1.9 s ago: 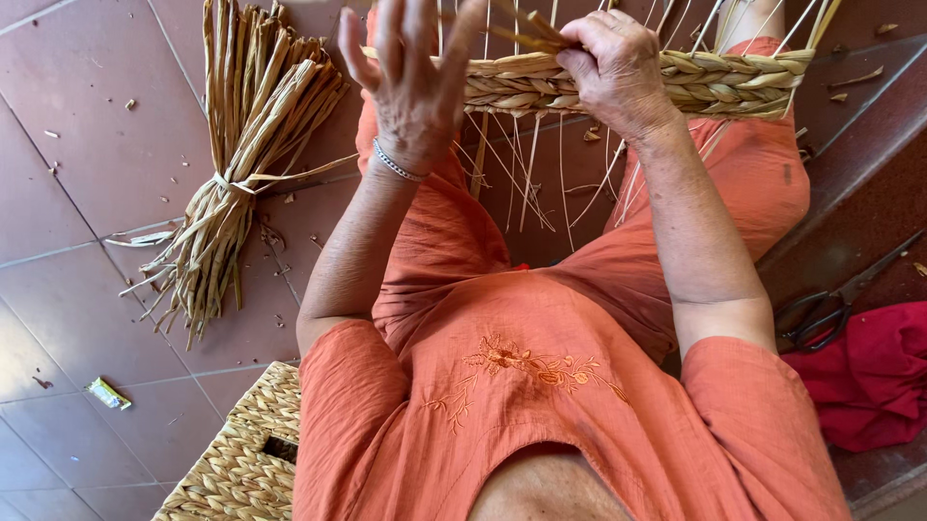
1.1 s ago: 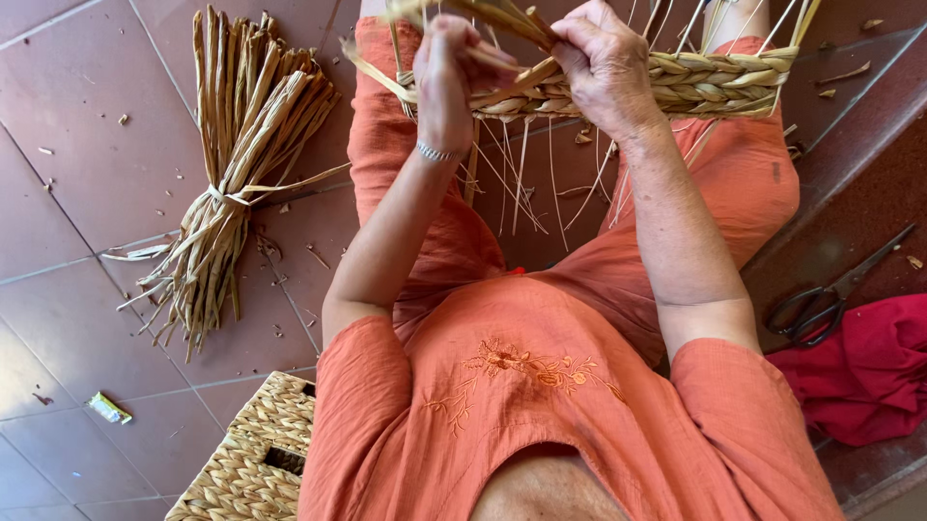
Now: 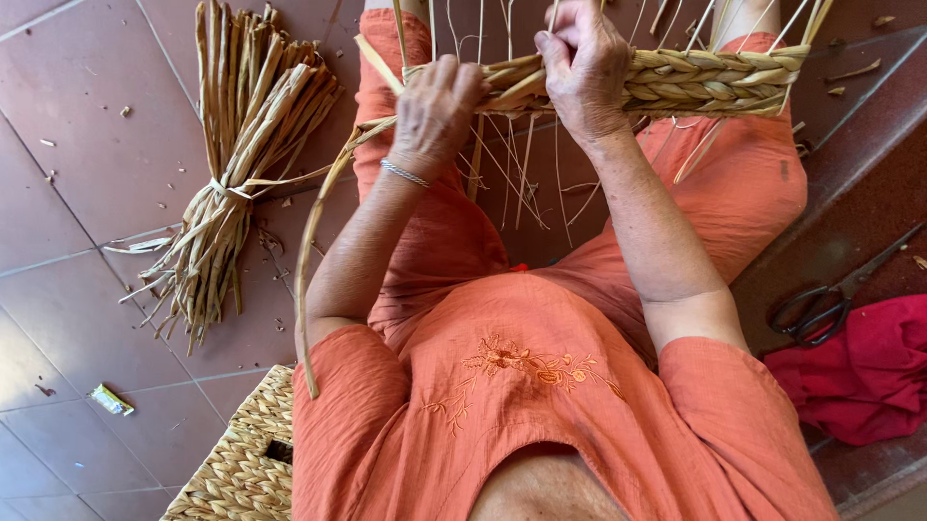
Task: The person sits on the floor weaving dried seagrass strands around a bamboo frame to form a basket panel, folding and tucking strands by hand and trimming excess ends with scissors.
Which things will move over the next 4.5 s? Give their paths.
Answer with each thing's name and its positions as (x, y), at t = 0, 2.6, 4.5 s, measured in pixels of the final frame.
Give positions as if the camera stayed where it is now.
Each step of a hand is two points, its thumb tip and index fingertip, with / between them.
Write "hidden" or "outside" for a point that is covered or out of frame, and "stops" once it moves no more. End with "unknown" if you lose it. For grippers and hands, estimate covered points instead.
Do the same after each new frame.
left hand: (477, 86)/(466, 78) outside unknown
right hand: (543, 30)/(558, 20) (541, 29)/(543, 29) (769, 212)/(764, 211)

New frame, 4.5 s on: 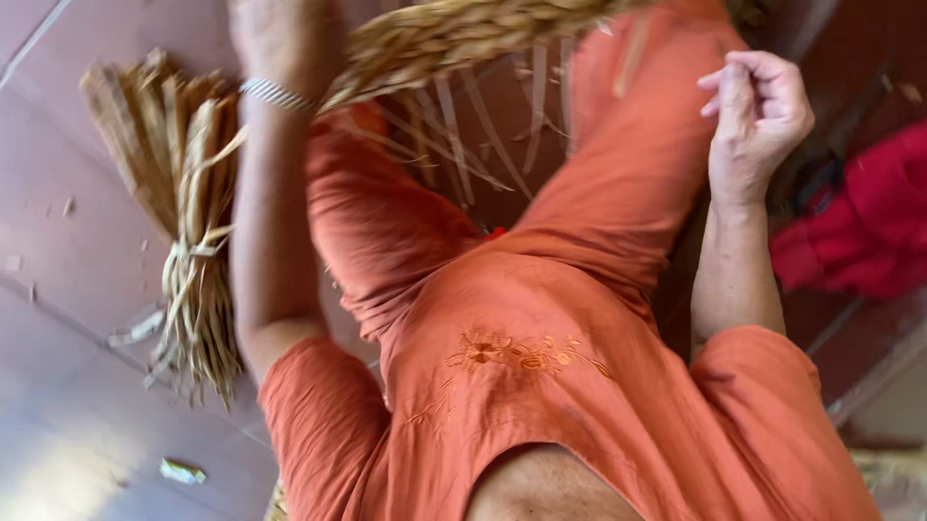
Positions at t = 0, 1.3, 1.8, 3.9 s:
black-handled scissors: (833, 162) (718, 48) (444, 102) (380, 42)
right hand: (734, 69)/(728, 70) (804, 79)/(690, 64) (520, 63)/(449, 117) (453, 61)/(416, 54)

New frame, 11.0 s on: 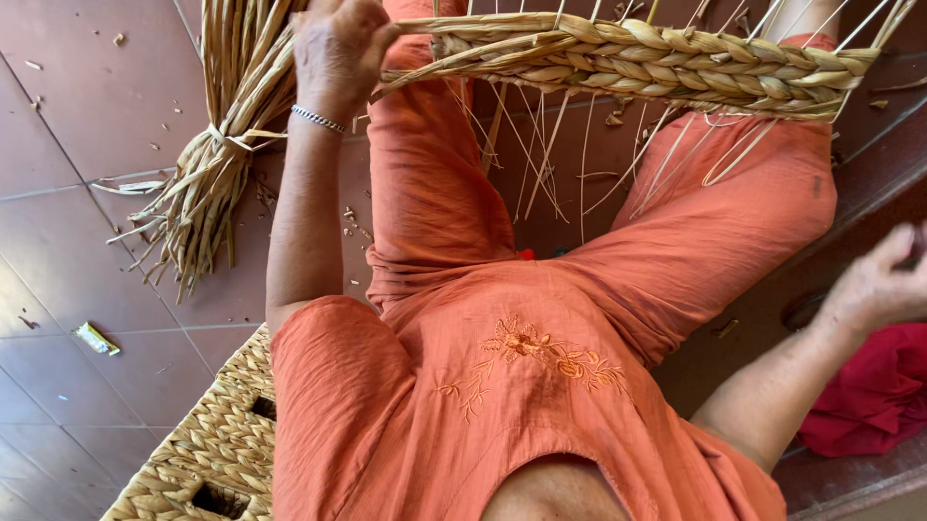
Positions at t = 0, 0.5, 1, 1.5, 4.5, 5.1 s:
woven seagrass panel: (637, 61) (642, 59) (643, 58) (646, 59) (548, 11) (548, 11)
tied bundle of dried seagrass: (229, 127) (229, 127) (229, 127) (229, 127) (197, 158) (184, 167)
single dried seagrass strand: hidden hidden hidden hidden (292, 48) outside
left hand: (397, 23)/(382, 15) (450, 55)/(453, 40) (503, 27)/outside outside (295, 80)/(247, 59) unknown

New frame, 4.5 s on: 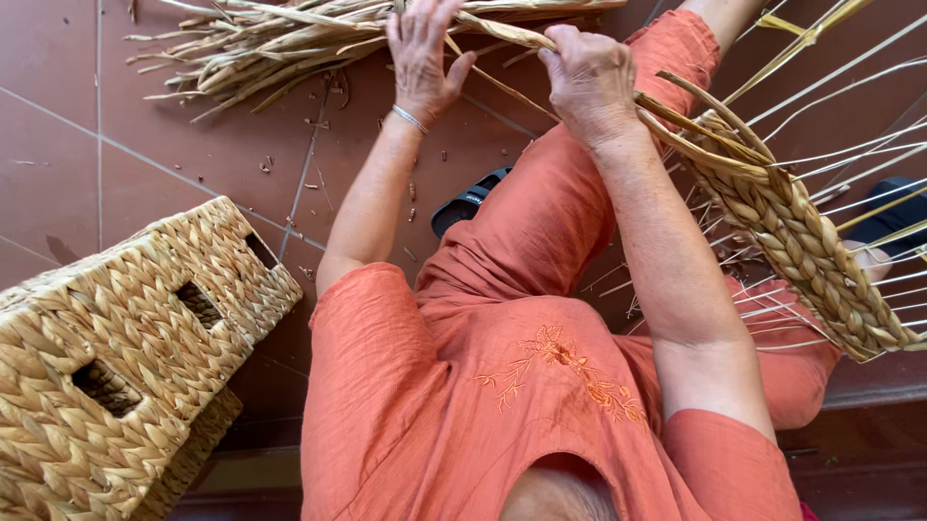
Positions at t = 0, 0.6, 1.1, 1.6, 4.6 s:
woven seagrass panel: (775, 224) (775, 224) (775, 224) (774, 276) (775, 270)
tied bundle of dried seagrass: (319, 36) (291, 26) (273, 19) stops
single dried seagrass strand: (510, 33) (627, 75) (757, 120) (589, 70) outside

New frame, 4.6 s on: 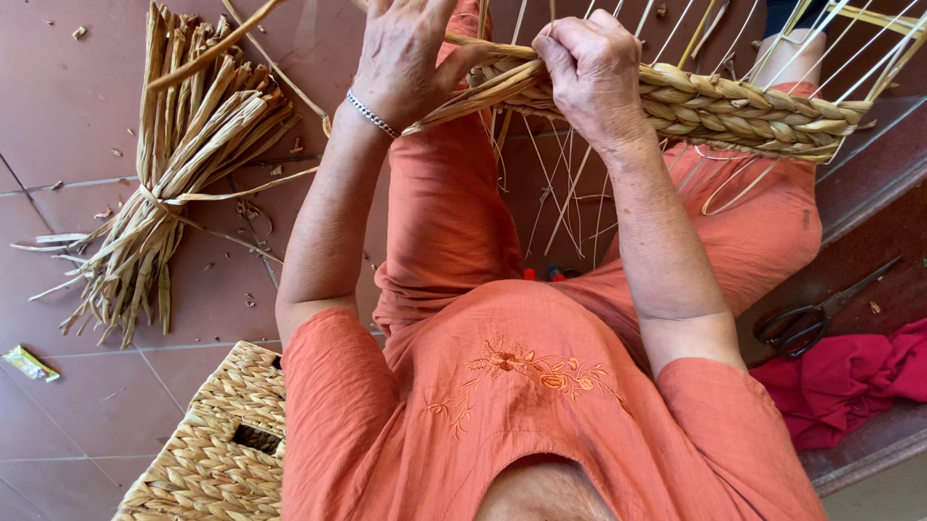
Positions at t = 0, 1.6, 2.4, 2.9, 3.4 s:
single dried seagrass strand: (239, 36) hidden hidden hidden (323, 7)
left hand: (477, 36)/(460, 13) outside/(510, 1) (468, 25)/(468, 19) outside (474, 16)/(462, 12)
right hand: (545, 42)/(544, 45) (547, 33)/(537, 21) (542, 23)/(534, 20) (545, 27)/(542, 13) (521, 39)/(520, 34)

